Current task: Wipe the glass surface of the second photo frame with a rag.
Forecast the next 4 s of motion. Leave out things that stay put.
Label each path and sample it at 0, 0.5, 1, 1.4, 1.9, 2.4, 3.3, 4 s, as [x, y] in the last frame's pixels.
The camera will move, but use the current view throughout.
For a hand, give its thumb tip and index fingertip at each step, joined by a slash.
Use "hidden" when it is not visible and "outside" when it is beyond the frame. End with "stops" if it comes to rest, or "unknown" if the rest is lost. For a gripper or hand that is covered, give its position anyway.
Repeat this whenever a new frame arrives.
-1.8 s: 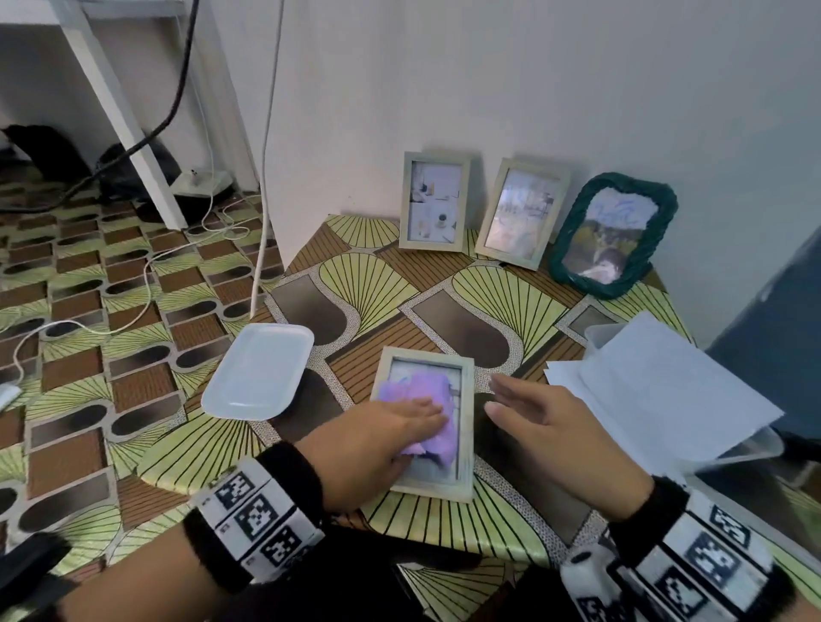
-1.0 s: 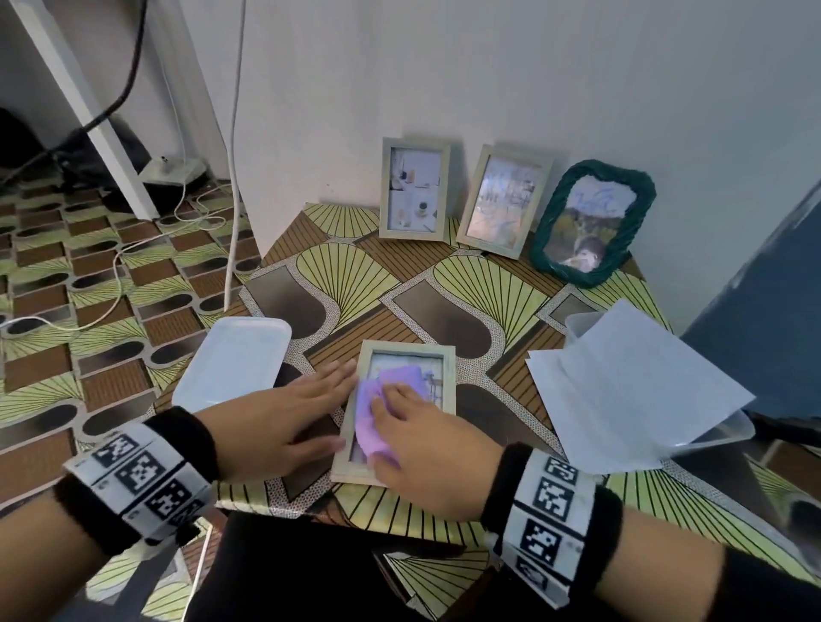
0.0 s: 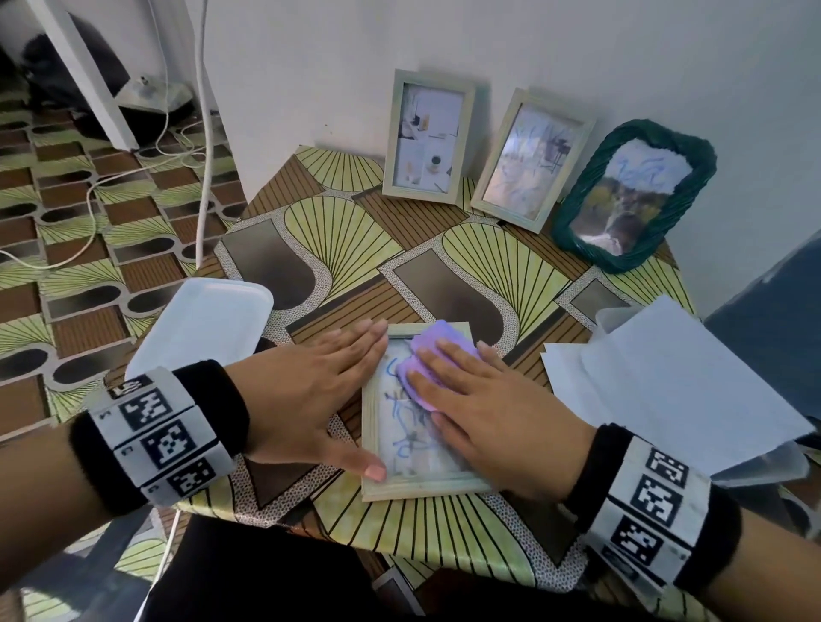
purple rag: [434, 358] [405, 358] [412, 424] [450, 405] [427, 365] [435, 366] [429, 438] [453, 348]
left hand: [385, 470]/[389, 328] [392, 465]/[389, 324] [391, 471]/[389, 321] [391, 471]/[391, 325] [392, 467]/[392, 324] [392, 469]/[392, 323] [389, 471]/[392, 323] [402, 463]/[397, 318]
right hand: [432, 411]/[407, 360] [406, 393]/[372, 351] [439, 458]/[393, 454] [486, 459]/[457, 450] [434, 358]/[421, 370] [451, 403]/[417, 370] [462, 460]/[440, 476] [470, 369]/[443, 361]

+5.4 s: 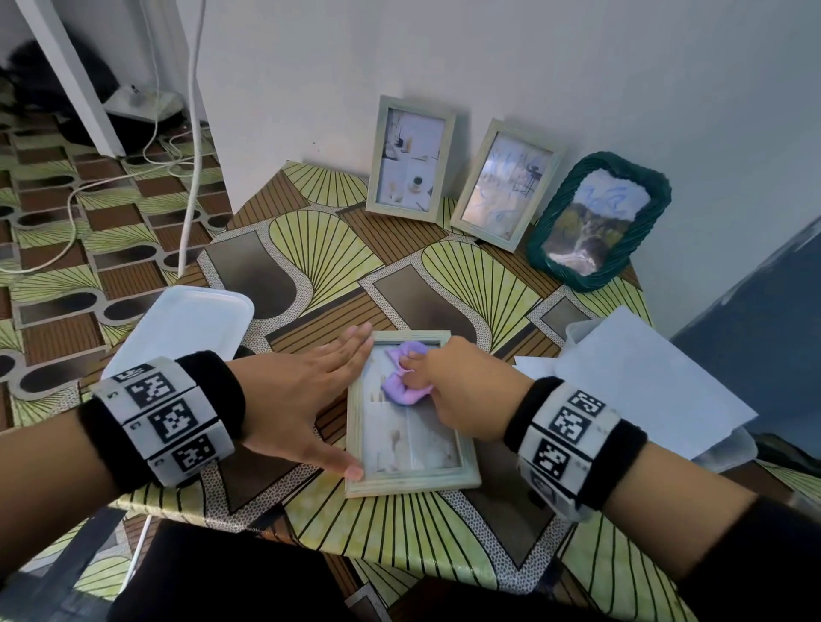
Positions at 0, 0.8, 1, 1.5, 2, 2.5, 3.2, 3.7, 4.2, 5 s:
purple rag: [407, 373] [407, 422] [413, 422] [413, 419] [372, 364] [195, 345] [178, 340] stops
light wooden photo frame: [408, 412] [408, 412] [408, 412] [408, 412] [408, 412] [408, 412] [396, 413] [408, 374] [442, 345] [353, 198]
left hand: [369, 476]/[375, 333] [365, 479]/[379, 330] [367, 476]/[381, 329] [446, 465]/[431, 384] [369, 360]/[369, 392] [184, 383]/[198, 331] [356, 418]/[329, 401] [348, 408]/[368, 353] [373, 354]/[391, 332] [301, 233]/[300, 128]
right hand: [429, 389]/[417, 398] [387, 407]/[381, 376] [447, 354]/[420, 363] [450, 399]/[433, 367] [443, 425]/[427, 374] [430, 414]/[424, 371] [429, 424]/[431, 380] [472, 393]/[486, 353] [511, 344]/[482, 334] [401, 193]/[395, 166]

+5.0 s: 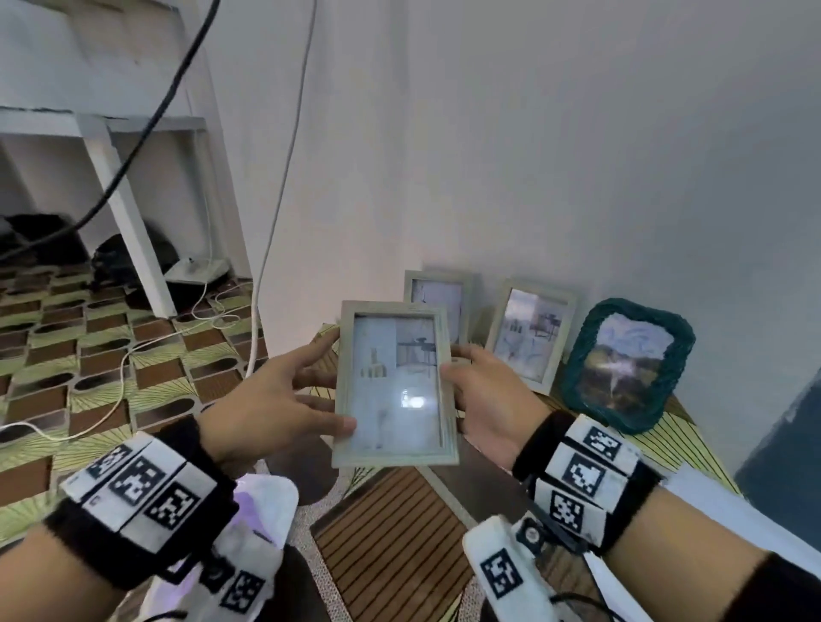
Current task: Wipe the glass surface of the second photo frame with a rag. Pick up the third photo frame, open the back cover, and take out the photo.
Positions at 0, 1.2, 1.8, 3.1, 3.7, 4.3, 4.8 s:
light wooden photo frame: [395, 383] [344, 324] stops
light wooden photo frame: [530, 333] [530, 333] [530, 333] [519, 318] [459, 547] [454, 572] [511, 549]
left hand: [350, 428]/[346, 329] [319, 325]/[303, 298] [386, 296]/[389, 282] [475, 297]/[470, 271] [406, 544]/[416, 480] [412, 586]/[424, 534] [474, 539]/[502, 522]
right hand: [438, 374]/[429, 347] [367, 318]/[374, 295] [456, 280]/[456, 268] [578, 304]/[579, 268] [532, 518]/[522, 468] [513, 553]/[506, 518] [561, 522]/[553, 487]

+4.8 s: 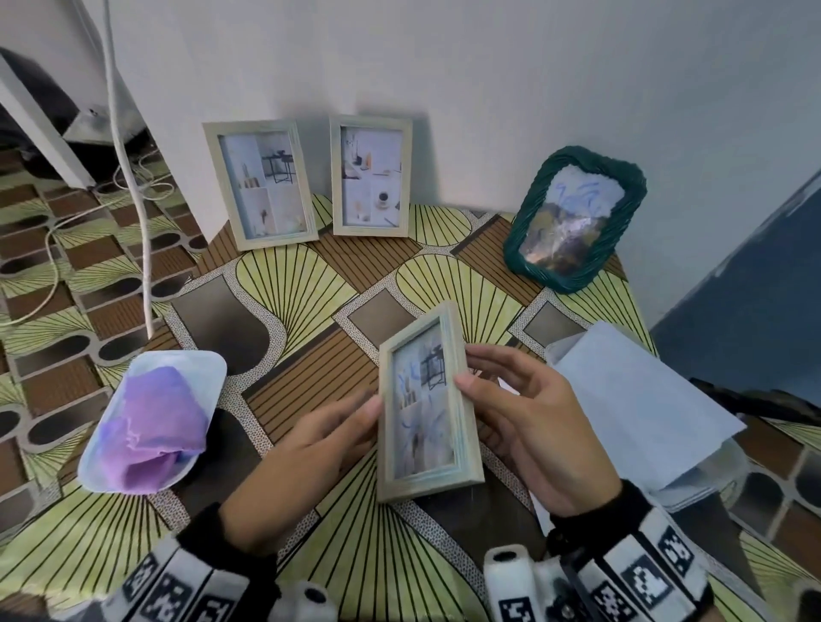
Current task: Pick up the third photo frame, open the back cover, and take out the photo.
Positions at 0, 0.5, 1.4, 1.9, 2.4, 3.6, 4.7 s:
light wooden photo frame: [426, 404] [369, 400] [376, 428] [373, 427] [374, 427] [374, 423] [388, 427]
brown frame back cover with stand: hidden [370, 401] [373, 429] [369, 428] [371, 428] [370, 427] [385, 430]
left hand: [381, 401]/[410, 385] [337, 402]/[344, 350] [340, 420]/[332, 359] [345, 413]/[333, 378] [329, 405]/[329, 378] [304, 508]/[304, 411] [321, 410]/[310, 399]
right hand: [467, 381]/[468, 350] [387, 424]/[370, 380] [408, 422]/[414, 400] [395, 400]/[427, 400] [411, 422]/[421, 404] [418, 403]/[427, 383] [447, 408]/[450, 378]

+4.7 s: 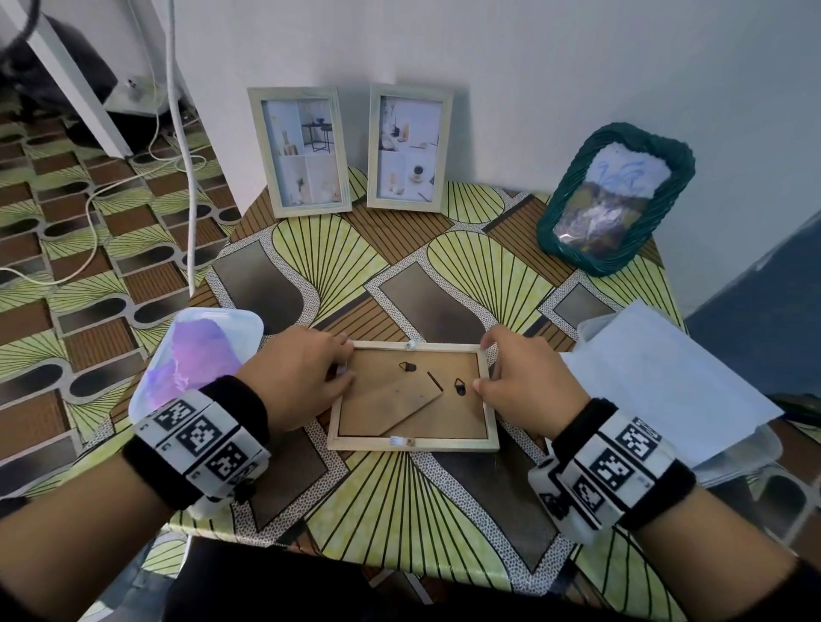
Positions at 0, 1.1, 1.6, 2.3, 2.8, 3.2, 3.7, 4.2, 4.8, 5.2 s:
light wooden photo frame: [413, 395] [408, 383] [411, 387] [413, 383] [412, 386] [418, 374] [432, 380] [430, 391] [430, 400] [430, 399]
brown frame back cover with stand: [413, 395] [408, 383] [413, 386] [421, 381] [415, 386] [410, 416] [342, 362] [325, 376] [348, 418] [348, 418]
left hand: [353, 372]/[342, 362] [356, 426]/[348, 420] [389, 402]/[426, 353] [398, 394]/[448, 343] [382, 393]/[434, 344] [386, 412]/[437, 367] [321, 339]/[367, 310] [314, 389]/[359, 345] [400, 353]/[391, 334] [407, 358]/[395, 332]
right hand: [474, 378]/[479, 350] [460, 346]/[454, 314] [452, 408]/[446, 347] [459, 414]/[451, 341] [455, 414]/[451, 337] [456, 407]/[449, 336] [482, 409]/[464, 344] [480, 423]/[468, 350] [462, 360]/[468, 343] [452, 361]/[468, 349]

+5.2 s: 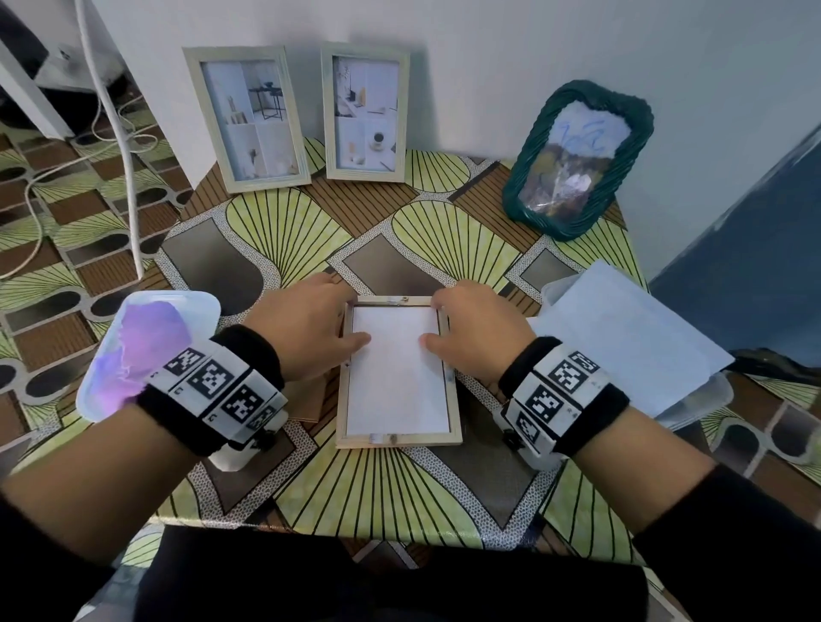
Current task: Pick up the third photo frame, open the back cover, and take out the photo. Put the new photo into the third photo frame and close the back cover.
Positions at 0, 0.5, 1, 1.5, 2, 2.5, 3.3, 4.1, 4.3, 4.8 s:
photo with white back: [398, 371] [397, 371] [398, 371] [402, 368] [402, 368] [398, 368] [399, 358] [520, 332] [552, 363] [556, 374]
large white paper sheet: [631, 339] [631, 339] [631, 339] [631, 339] [631, 339] [631, 339] [631, 339] [642, 322] [639, 334] [621, 348]
left hand: [372, 331]/[360, 305] [376, 321]/[355, 313] [372, 324]/[357, 313] [388, 343]/[356, 315] [389, 354]/[356, 312] [385, 357]/[356, 310] [384, 339]/[377, 288] [496, 292]/[486, 244] [525, 329]/[514, 286] [521, 310]/[515, 308]
right hand: [419, 331]/[436, 318] [416, 316]/[434, 313] [419, 316]/[434, 310] [413, 326]/[433, 310] [408, 334]/[434, 305] [411, 339]/[433, 307] [475, 296]/[486, 294] [645, 349]/[631, 330] [633, 357]/[622, 342] [589, 397]/[582, 384]

